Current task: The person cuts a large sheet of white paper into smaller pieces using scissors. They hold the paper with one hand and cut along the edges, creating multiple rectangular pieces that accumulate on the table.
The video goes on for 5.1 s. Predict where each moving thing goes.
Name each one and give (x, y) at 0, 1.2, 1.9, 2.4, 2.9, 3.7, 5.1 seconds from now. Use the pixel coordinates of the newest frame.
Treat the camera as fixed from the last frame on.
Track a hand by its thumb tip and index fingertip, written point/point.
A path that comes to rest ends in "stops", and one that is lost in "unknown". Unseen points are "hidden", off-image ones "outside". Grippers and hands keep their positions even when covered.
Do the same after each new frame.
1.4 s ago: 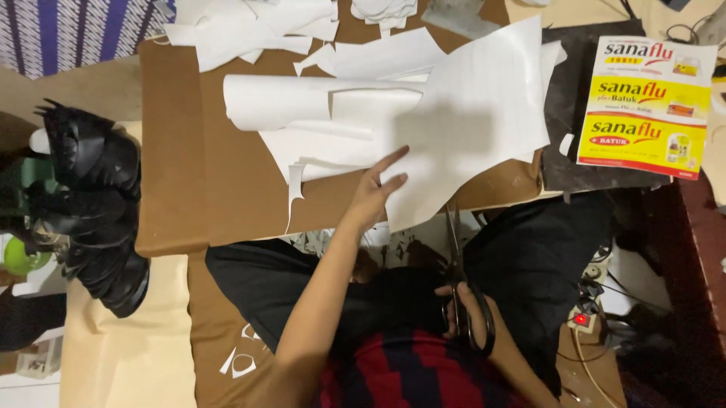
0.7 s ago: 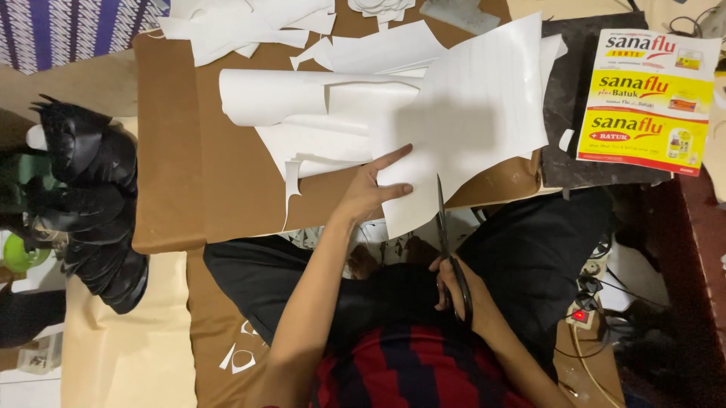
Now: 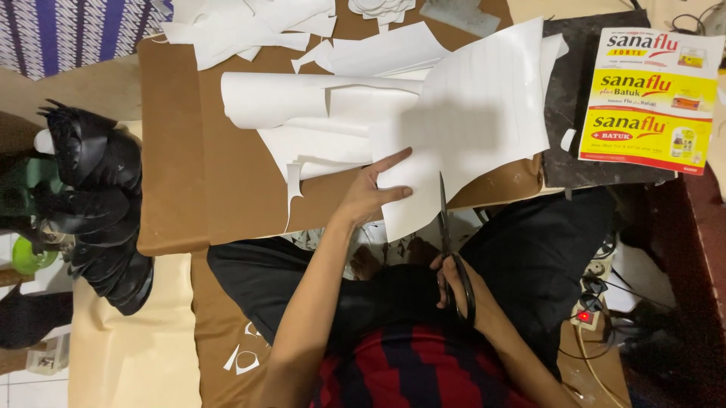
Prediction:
black scissors: (448, 250) (445, 248) (442, 245) (434, 226) (432, 205) (427, 186) (421, 161)
white paper piece with curved edge: (465, 125) (468, 132) (460, 137) (463, 139) (465, 136) (462, 129) (449, 122)
tapered white paper strip: hidden hidden hidden hidden hidden (388, 188) (354, 162)
left hand: (412, 192)/(407, 149) (411, 204)/(407, 160) (408, 184)/(397, 148) (407, 192)/(393, 155) (407, 193)/(393, 158) (404, 197)/(392, 159) (343, 149)/(340, 133)
right hand: (450, 251)/(432, 271) (442, 248)/(436, 286) (436, 246)/(439, 286) (425, 231)/(428, 265) (428, 200)/(424, 242) (427, 183)/(426, 227) (454, 159)/(396, 196)

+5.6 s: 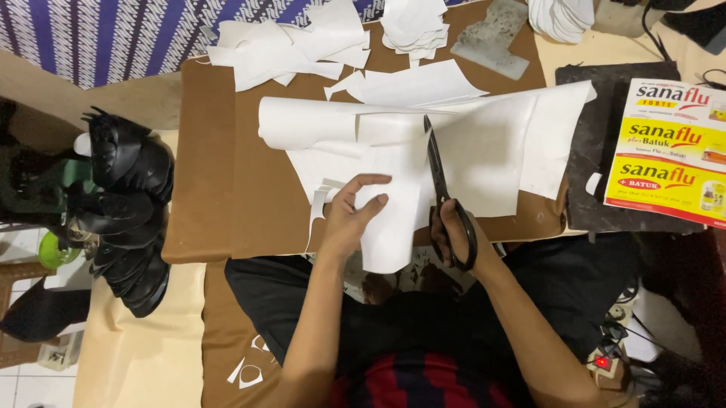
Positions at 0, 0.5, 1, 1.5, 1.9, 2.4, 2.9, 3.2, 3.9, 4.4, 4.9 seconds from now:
black scissors: (442, 195) (490, 217) (499, 255) (470, 298) (444, 272) (439, 268) (442, 276) (443, 272) (442, 264) stops
white paper piece with curved edge: (476, 165) (476, 165) (478, 164) (425, 157) (420, 163) (414, 162) (414, 163) (417, 161) (418, 169) (418, 170) (426, 185)
tapered white paper strip: (391, 204) (443, 70) (416, 90) stops
left hand: (384, 195)/(384, 179) (433, 73)/(392, 47) (448, 183)/(430, 170) (413, 191)/(373, 157) (382, 196)/(381, 188) (388, 197)/(392, 186) (392, 204)/(392, 187) (394, 210)/(390, 190) (400, 219)/(395, 189) (400, 219)/(395, 191) (400, 214)/(388, 197)
right hand: (450, 194)/(431, 237) (491, 223)/(471, 248) (498, 270)/(474, 283) (464, 314)/(457, 330) (441, 282)/(432, 299) (439, 279)/(428, 295) (440, 291)/(430, 300) (441, 287)/(432, 298) (439, 276)/(433, 289) (435, 276)/(442, 306) (437, 274)/(440, 306)

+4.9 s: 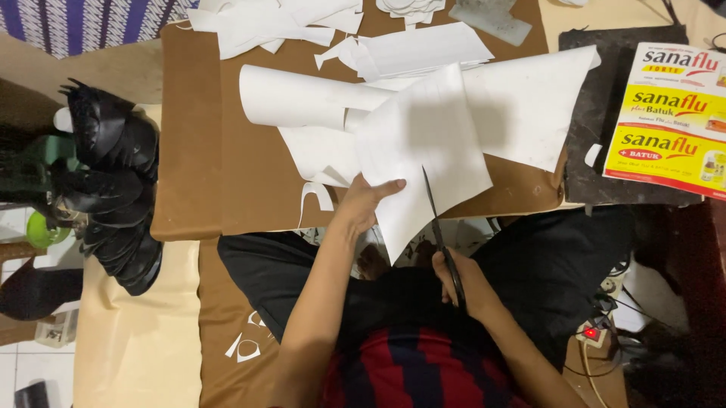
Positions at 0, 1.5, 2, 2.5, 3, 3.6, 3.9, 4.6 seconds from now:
black scissors: (439, 236) (436, 229) (435, 205) (433, 207) (434, 190) (433, 181) (456, 178) (540, 164)
white paper piece with curved edge: (424, 153) (428, 176) (436, 174) (433, 176) (458, 158) (453, 156) (453, 151) (473, 157)
white paper strip: hidden hidden hidden hidden (402, 199) (396, 198) (405, 175) (447, 134)
left hand: (396, 186)/(384, 169) (394, 182)/(383, 171) (406, 159)/(394, 151) (405, 158)/(396, 152) (408, 163)/(400, 152) (404, 161)/(396, 150) (402, 146)/(391, 147) (459, 110)/(451, 111)
right hand: (434, 246)/(436, 278) (425, 233)/(431, 266) (431, 208)/(428, 247) (424, 208)/(428, 248) (435, 194)/(429, 225) (431, 185)/(432, 220) (447, 191)/(444, 218) (522, 168)/(520, 175)

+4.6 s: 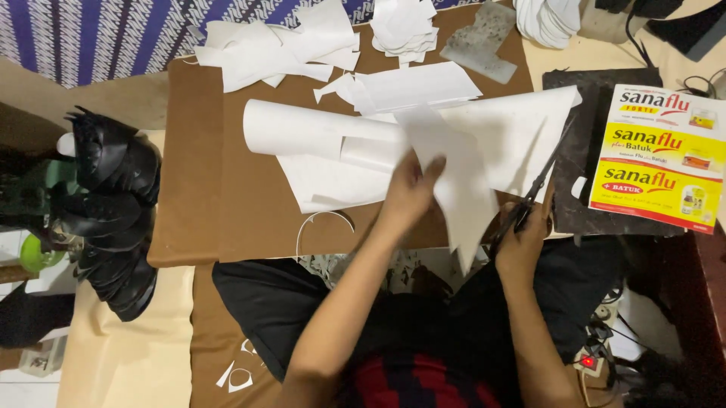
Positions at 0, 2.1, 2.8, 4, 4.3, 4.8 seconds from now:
black scissors: (530, 198) hidden (569, 117) (486, 319) (493, 329) (469, 296)
large white paper sheet: (374, 147) hidden (386, 152) (386, 159) stops

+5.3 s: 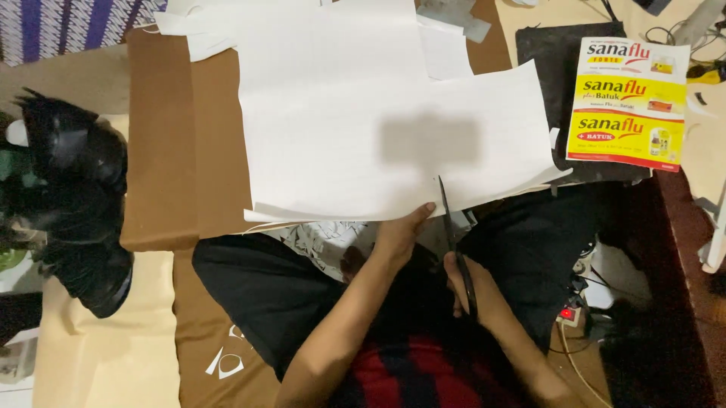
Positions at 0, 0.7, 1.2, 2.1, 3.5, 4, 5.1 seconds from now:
black scissors: (454, 247) (450, 226) (446, 224) (445, 184) (440, 144) (431, 126) (539, 171)
large white paper sheet: (365, 118) (370, 117) (367, 115) (365, 116) (340, 110) (334, 110) (334, 111)
left hand: (437, 204)/(408, 192) (427, 194)/(407, 186) (426, 194)/(409, 185) (432, 195)/(411, 184) (420, 195)/(410, 187) (392, 204)/(392, 198) (389, 202)/(384, 180)
right hand: (445, 250)/(443, 282) (444, 230)/(437, 264) (433, 225)/(434, 262) (435, 181)/(430, 224) (423, 146)/(432, 186) (422, 115)/(419, 154) (492, 179)/(543, 193)

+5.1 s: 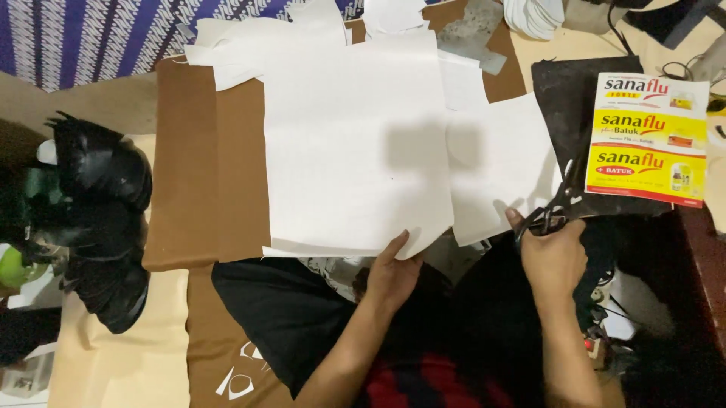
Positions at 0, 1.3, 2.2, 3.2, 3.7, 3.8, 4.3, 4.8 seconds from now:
black scissors: (558, 204) (453, 281) (436, 275) (424, 261) (423, 261) (423, 261) (424, 264) (430, 274)
large white paper sheet: (354, 143) (332, 145) stops
rectangular white paper piece: (504, 168) (430, 171) (427, 170) (425, 175) (427, 174) (428, 175) (431, 174) (432, 181)
left hand: (407, 232)/(401, 209) (399, 210)/(397, 188) (398, 217)/(368, 195) (403, 217)/(389, 199) (405, 220)/(390, 201) (405, 220)/(390, 201) (406, 220)/(390, 201) (387, 207)/(381, 191)
right hand: (510, 210)/(561, 224) (453, 298)/(442, 305) (430, 282)/(427, 309) (415, 270)/(418, 306) (419, 270)/(417, 307) (422, 269)/(416, 308) (418, 268)/(417, 306) (420, 285)/(423, 313)

